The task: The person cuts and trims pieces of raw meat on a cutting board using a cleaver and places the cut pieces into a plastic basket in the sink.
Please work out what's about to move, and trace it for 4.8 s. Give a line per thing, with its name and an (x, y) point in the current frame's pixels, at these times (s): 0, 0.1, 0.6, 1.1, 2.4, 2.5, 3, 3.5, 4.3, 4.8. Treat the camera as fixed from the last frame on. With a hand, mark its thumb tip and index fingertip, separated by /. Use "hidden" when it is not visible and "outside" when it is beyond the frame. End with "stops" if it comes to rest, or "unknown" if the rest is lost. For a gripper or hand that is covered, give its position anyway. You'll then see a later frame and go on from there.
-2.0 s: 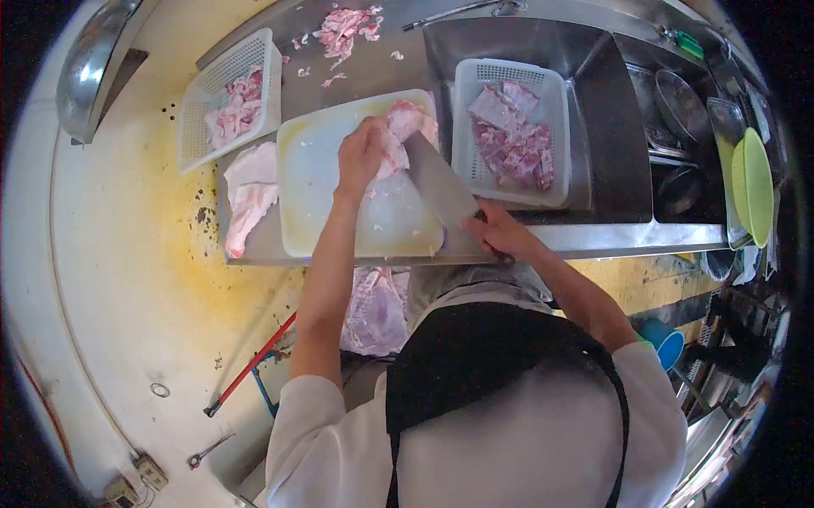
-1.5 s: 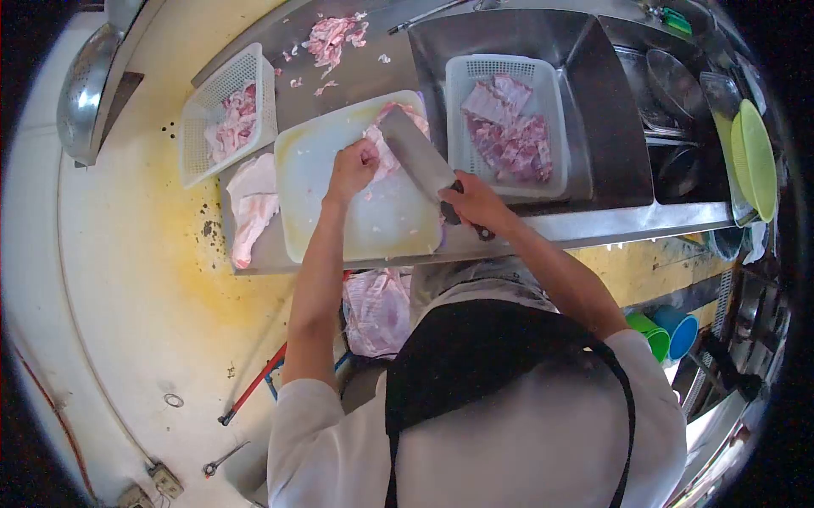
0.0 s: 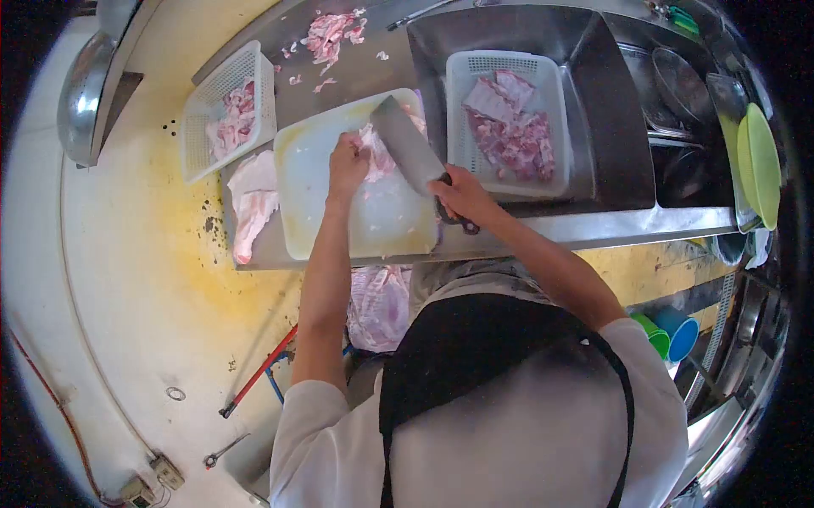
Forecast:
steel cleaver with black handle: (413, 151) (407, 145) (416, 157) (414, 150) (409, 189) (396, 167) (394, 184) (344, 142) (475, 197) (499, 188)
pink raw meat piece with skin: (382, 145) (379, 145) (381, 145) (380, 148) (379, 142) (381, 142) (378, 143) (386, 136) (386, 136) (370, 109)
left hand: (365, 150)/(360, 144) (365, 152)/(360, 149) (363, 153)/(360, 158) (362, 148)/(357, 149) (341, 164)/(342, 163) (343, 164)/(344, 164) (332, 173)/(328, 173) (354, 163)/(348, 158) (354, 151)/(345, 149) (358, 107)/(350, 95)
right hand: (431, 186)/(432, 182) (423, 177)/(425, 172) (437, 193)/(439, 190) (440, 188)/(441, 181) (439, 226)/(443, 215) (423, 206)/(429, 194) (425, 221)/(432, 210) (371, 174)/(377, 159) (499, 252)/(509, 243) (513, 241)/(520, 233)

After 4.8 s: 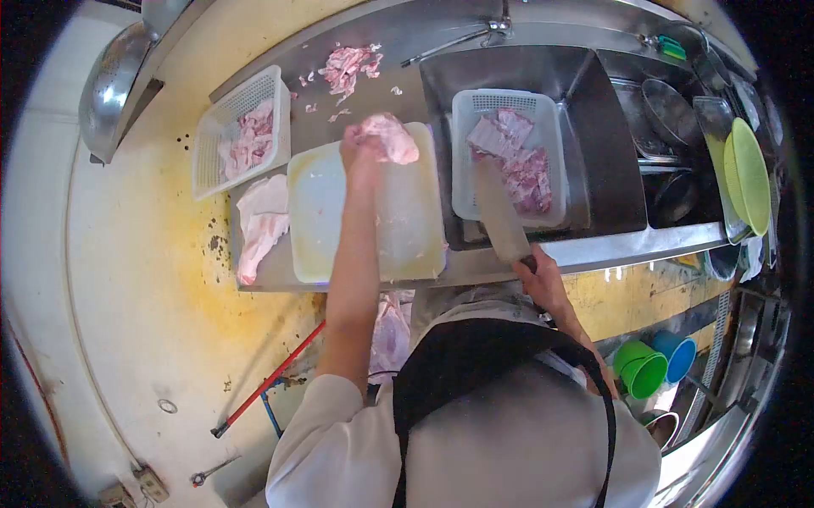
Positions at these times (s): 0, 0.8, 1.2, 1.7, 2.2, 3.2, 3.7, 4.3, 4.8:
steel cleaver with black handle: (502, 216) (433, 189) (414, 173) (442, 202) (439, 232) (405, 179) (408, 192) (474, 217) (472, 207)
pink raw meat piece with skin: (388, 138) (385, 172) (379, 175) (388, 172) (389, 176) (378, 184) (377, 183) (394, 180) (384, 157)
left hand: (376, 136)/(369, 125) (405, 201)/(389, 176) (394, 196)/(388, 176) (397, 180)/(390, 181) (381, 182)/(381, 183) (381, 190)/(376, 186) (373, 193)/(370, 191) (386, 188)/(378, 188) (370, 147)/(365, 138)
right hand: (516, 265)/(522, 257) (457, 228)/(458, 218) (438, 203)/(442, 198) (462, 246)/(463, 234) (459, 264)/(458, 256) (422, 216)/(425, 211) (421, 228)/(424, 224) (487, 261)/(487, 255) (486, 256)/(484, 248)

